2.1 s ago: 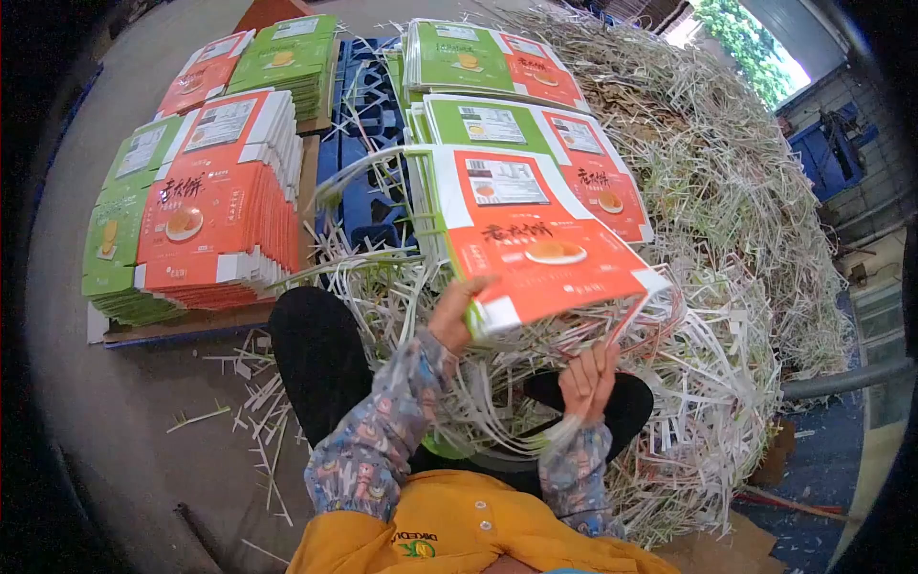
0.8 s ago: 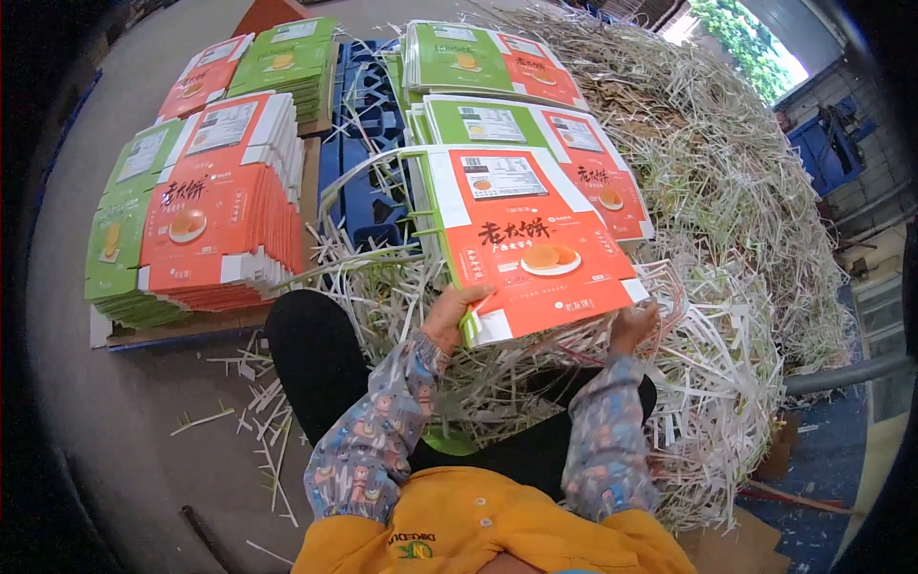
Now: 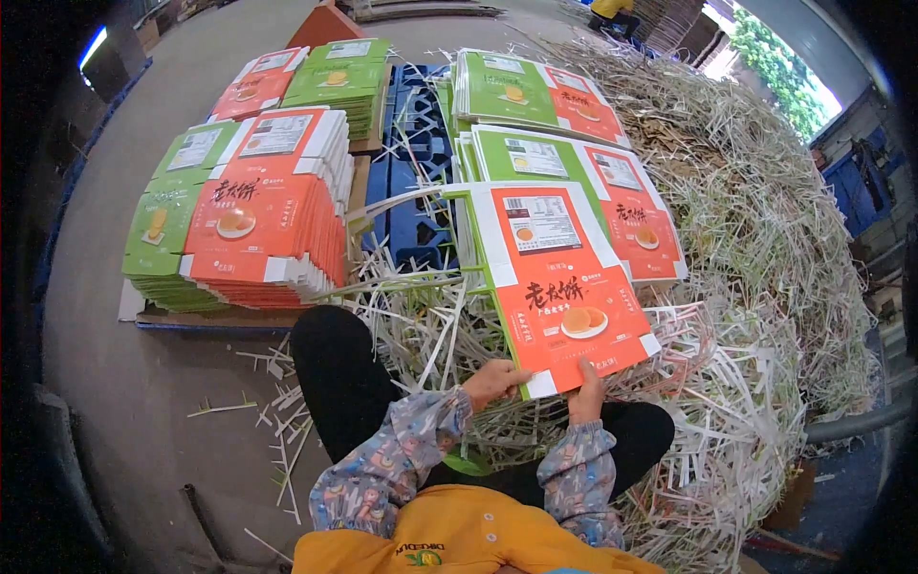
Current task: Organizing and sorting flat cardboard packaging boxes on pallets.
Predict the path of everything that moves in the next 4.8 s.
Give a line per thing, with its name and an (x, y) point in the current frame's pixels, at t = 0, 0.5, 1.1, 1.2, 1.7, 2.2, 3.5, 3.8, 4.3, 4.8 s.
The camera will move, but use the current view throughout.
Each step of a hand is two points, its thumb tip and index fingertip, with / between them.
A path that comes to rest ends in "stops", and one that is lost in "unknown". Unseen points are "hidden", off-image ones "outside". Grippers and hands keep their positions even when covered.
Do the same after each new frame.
bundle of orange flat box blanks: (559, 281) (577, 293) (599, 307) (596, 312) (600, 310) (596, 308) (591, 315) (581, 316) (561, 316) (545, 316)
green and white trim strips: (452, 191) (452, 216) (484, 228) (483, 228) (481, 227) (474, 230) (476, 142) (489, 195) (465, 203) (465, 203)
left hand: (531, 372)/(525, 383) (472, 363)/(475, 355) (522, 317)/(505, 318) (539, 324)/(526, 333) (448, 280)/(445, 266) (474, 299)/(476, 296) (465, 129)/(476, 114) (469, 213)/(463, 209) (523, 362)/(528, 362) (503, 364)/(504, 356)
right hand: (588, 358)/(586, 350) (627, 362)/(625, 351) (640, 379)/(641, 368) (639, 384)/(641, 371) (644, 383)/(647, 370) (641, 387)/(643, 373) (648, 398)/(649, 380) (622, 398)/(620, 388) (575, 405)/(574, 392) (634, 333)/(635, 330)

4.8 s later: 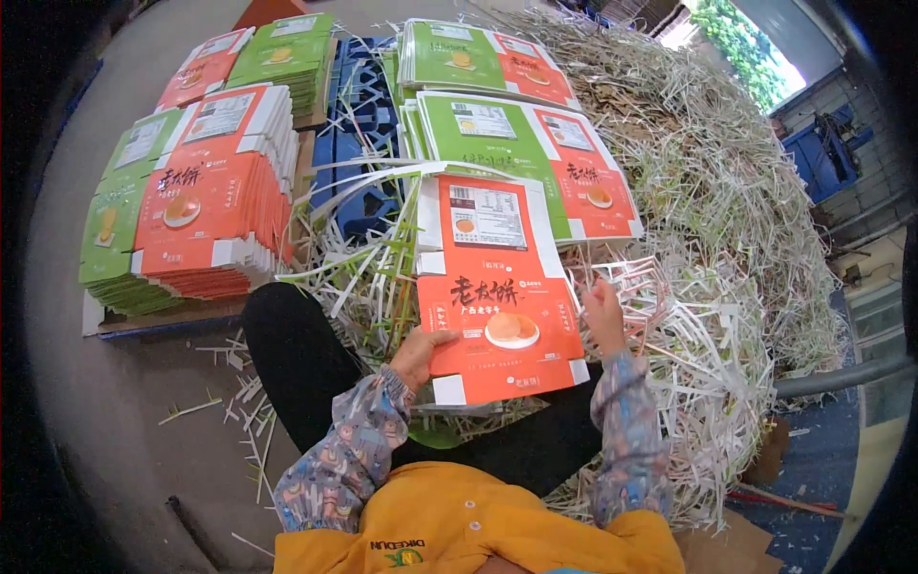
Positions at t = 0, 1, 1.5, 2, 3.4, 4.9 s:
bundle of orange flat box blanks: (495, 278) (484, 269) (475, 277) (477, 310) (578, 252) (206, 48)
left hand: (454, 331)/(456, 323) (436, 325)/(442, 311) (420, 341)/(424, 324) (393, 373)/(398, 347) (470, 357)/(477, 293) (121, 227)/(112, 204)
right hand: (589, 292)/(591, 289) (580, 276)/(581, 286) (621, 257)/(626, 263) (661, 198)/(664, 203) (714, 273)/(696, 241) (326, 106)/(310, 89)

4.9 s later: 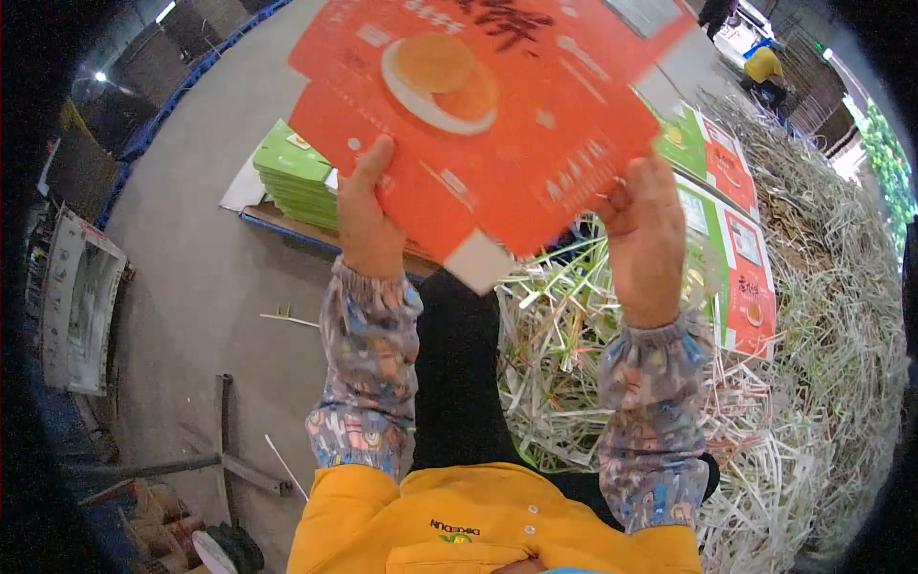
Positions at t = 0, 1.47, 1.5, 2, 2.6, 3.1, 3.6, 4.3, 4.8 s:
bundle of orange flat box blanks: (509, 36) (444, 132) stops
green and white trim strips: (644, 218) (644, 218) (644, 218) (586, 288) (593, 326) (737, 369) hidden hidden hidden
left hand: (388, 143)/(376, 117) (541, 249)/(534, 223) (543, 248)/(536, 223) (532, 264)/(522, 239) (548, 328)/(556, 340) (670, 385)/(689, 353) (611, 301)/(611, 285) (611, 327)/(608, 323) (615, 327)/(613, 323)
right hand: (648, 165)/(631, 140) (651, 257)/(674, 217) (653, 258)/(675, 220) (563, 345)/(573, 336) (562, 365)/(579, 342) (748, 359)/(753, 326) (862, 458)/(866, 447) (650, 329)/(647, 325) (661, 327)/(655, 323)

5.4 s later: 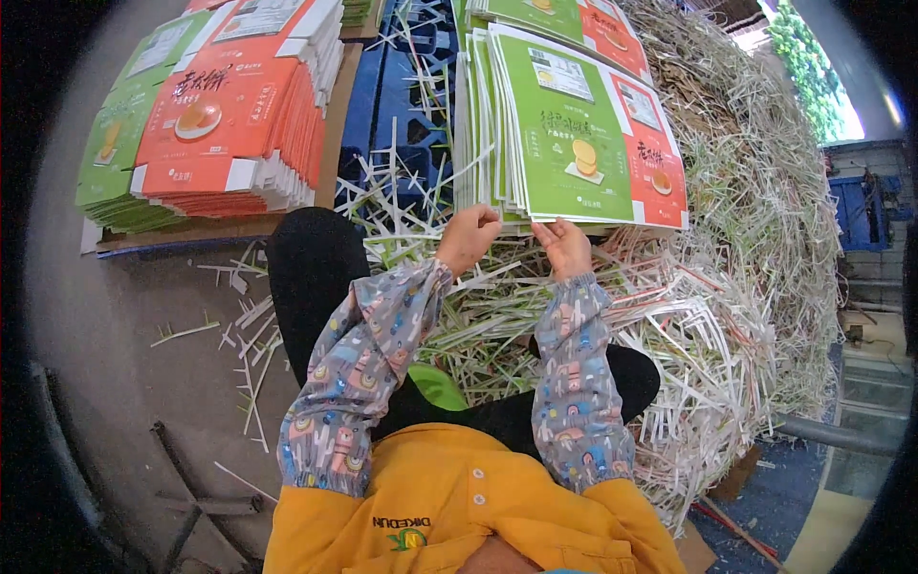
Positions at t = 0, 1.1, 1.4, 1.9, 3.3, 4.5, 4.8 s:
bundle of green flat box blanks: (571, 121) (571, 121) (571, 121) (571, 115) (571, 115) (536, 166) (542, 183)
bundle of orange flat box blanks: (653, 149) (653, 149) (653, 149) (652, 147) (649, 144) (633, 170) (643, 175)
left hand: (497, 226)/(493, 221) (518, 221)/(516, 208) (512, 220)/(510, 206) (515, 214)/(509, 200) (527, 219)/(529, 204) (500, 238)/(496, 229) (499, 263)/(496, 251)
right hand: (559, 217)/(553, 213) (553, 204)/(548, 203) (556, 206)/(551, 204) (563, 208)/(555, 212) (571, 204)/(568, 203) (548, 279)/(534, 266) (550, 283)/(538, 275)

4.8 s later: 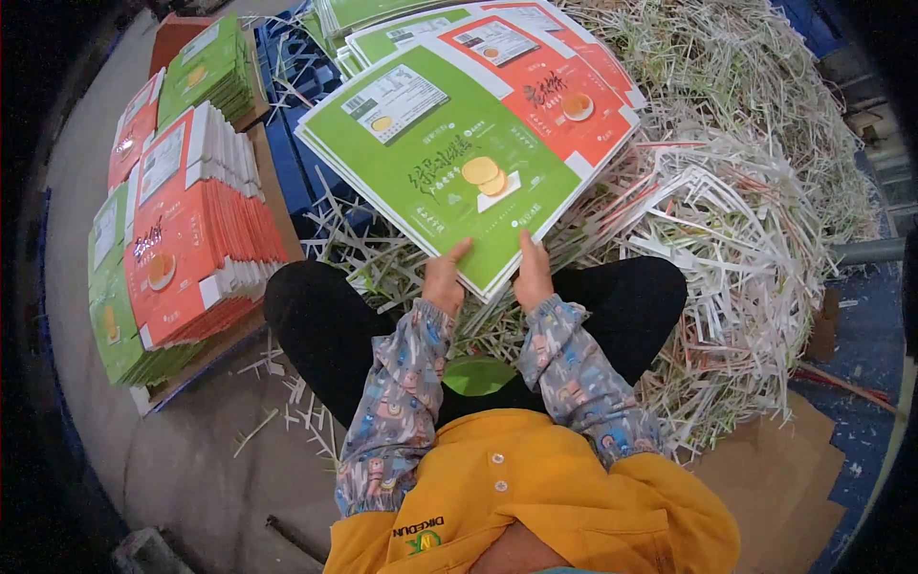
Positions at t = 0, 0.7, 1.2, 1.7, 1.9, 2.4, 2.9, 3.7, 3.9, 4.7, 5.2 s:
bundle of green flat box blanks: (448, 151) (431, 146) (422, 140) (420, 136) (425, 140) (430, 156) (437, 155) (449, 160) (461, 163) (462, 167) (469, 172)
bundle of orange flat box blanks: (545, 82) (540, 80) (525, 89) (525, 81) (528, 84) (527, 94) (535, 92) (529, 80) (527, 81) (511, 70) (509, 72)
green and white trim strips: (366, 194) (351, 192) (359, 187) (346, 186) (353, 183) (363, 212) (393, 239) (205, 271) (243, 261) (281, 166) (284, 141)
left hand: (454, 243)/(449, 233) (441, 230)/(439, 219) (440, 231)/(438, 216) (427, 219)/(430, 211) (438, 226)/(436, 214) (459, 254)/(459, 246) (461, 296)/(459, 289) (193, 318)/(194, 311) (257, 301)/(246, 282) (315, 160)/(313, 159) (278, 143)/(269, 150)
right hand: (516, 234)/(503, 232) (542, 234)/(528, 230) (548, 222)/(531, 215) (574, 197)/(574, 194) (568, 213)/(570, 204) (517, 210)/(503, 205) (512, 217)/(510, 211) (543, 209)/(540, 205) (558, 208)/(553, 204) (569, 222)/(564, 217) (587, 227)/(575, 223)

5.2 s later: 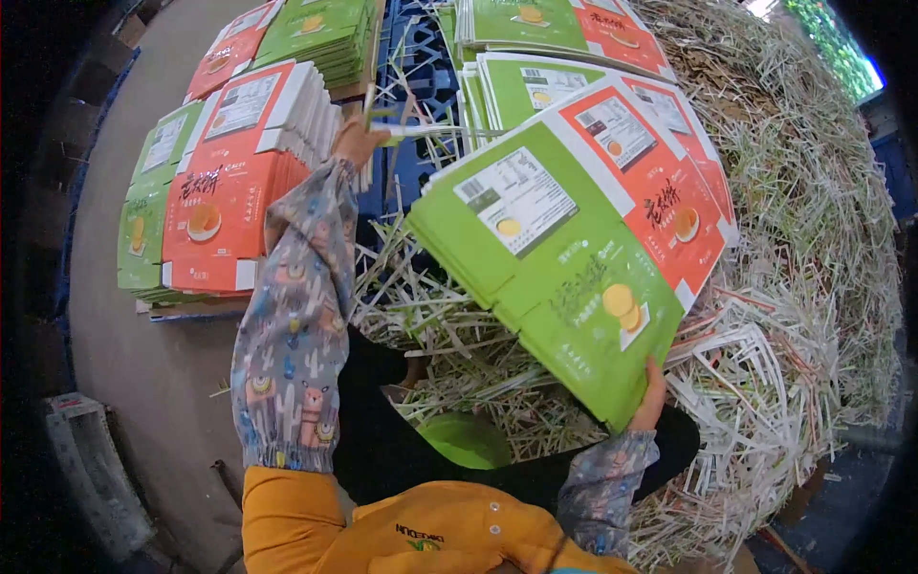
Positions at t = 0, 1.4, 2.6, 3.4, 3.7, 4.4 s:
bundle of green flat box blanks: (574, 265) (481, 227) (434, 208) (483, 258) (569, 269) (553, 272)
bundle of orange flat box blanks: (660, 189) (659, 212) (646, 218) (668, 232) stops
green and white trim strips: (394, 132) hidden hidden hidden (422, 158) (422, 158)
left hand: (390, 135)/(377, 135) (439, 323)/(436, 305) (312, 303)/(317, 269) (311, 472)/(316, 415) (450, 320)/(444, 287) (380, 382)/(350, 352)
right hand: (653, 361)/(643, 350) (627, 294)/(628, 283) (552, 180)/(567, 157) (631, 285)/(592, 276) (661, 309)/(632, 289) (657, 304)/(645, 282)

